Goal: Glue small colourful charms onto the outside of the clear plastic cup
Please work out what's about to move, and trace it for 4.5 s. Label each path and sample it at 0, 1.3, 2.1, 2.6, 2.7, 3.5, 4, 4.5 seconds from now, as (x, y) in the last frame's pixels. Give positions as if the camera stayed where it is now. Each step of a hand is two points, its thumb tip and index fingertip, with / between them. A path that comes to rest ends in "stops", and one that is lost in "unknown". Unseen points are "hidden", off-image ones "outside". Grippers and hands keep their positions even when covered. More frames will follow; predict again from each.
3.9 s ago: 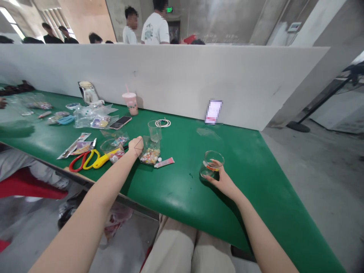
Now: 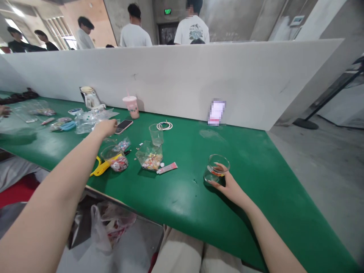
left hand: (118, 126)/(116, 125) (146, 148)/(144, 144) (119, 132)/(116, 132) (148, 146)/(143, 147) (148, 148)/(144, 149) (144, 154)/(141, 151) (144, 152)/(141, 149) (129, 129)/(124, 133)

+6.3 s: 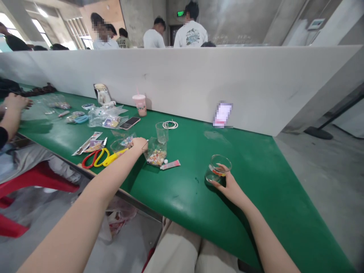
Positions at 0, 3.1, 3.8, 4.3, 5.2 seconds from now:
left hand: (149, 146)/(147, 143) (155, 138)/(147, 139) (154, 134)/(150, 134) (131, 125)/(127, 127) (137, 154)/(139, 153)

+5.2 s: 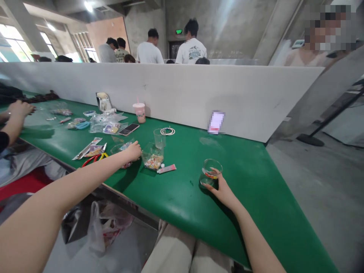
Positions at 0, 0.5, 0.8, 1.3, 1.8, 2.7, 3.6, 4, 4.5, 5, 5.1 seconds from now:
left hand: (136, 158)/(138, 157) (152, 164)/(152, 159) unknown

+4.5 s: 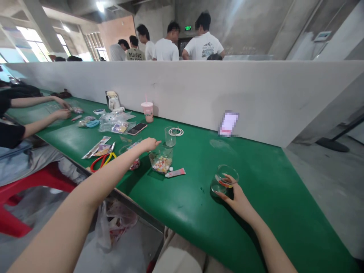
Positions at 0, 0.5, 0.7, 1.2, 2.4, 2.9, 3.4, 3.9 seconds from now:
left hand: (160, 142)/(154, 148) (157, 144)/(152, 145) (156, 152)/(153, 148) unknown

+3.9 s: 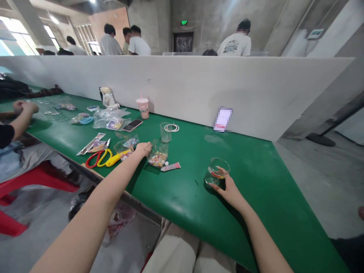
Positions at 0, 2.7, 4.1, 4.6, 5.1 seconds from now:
left hand: (153, 152)/(151, 149) (151, 144)/(148, 142) (153, 153)/(151, 149) (151, 138)/(149, 135) (154, 147)/(152, 145)

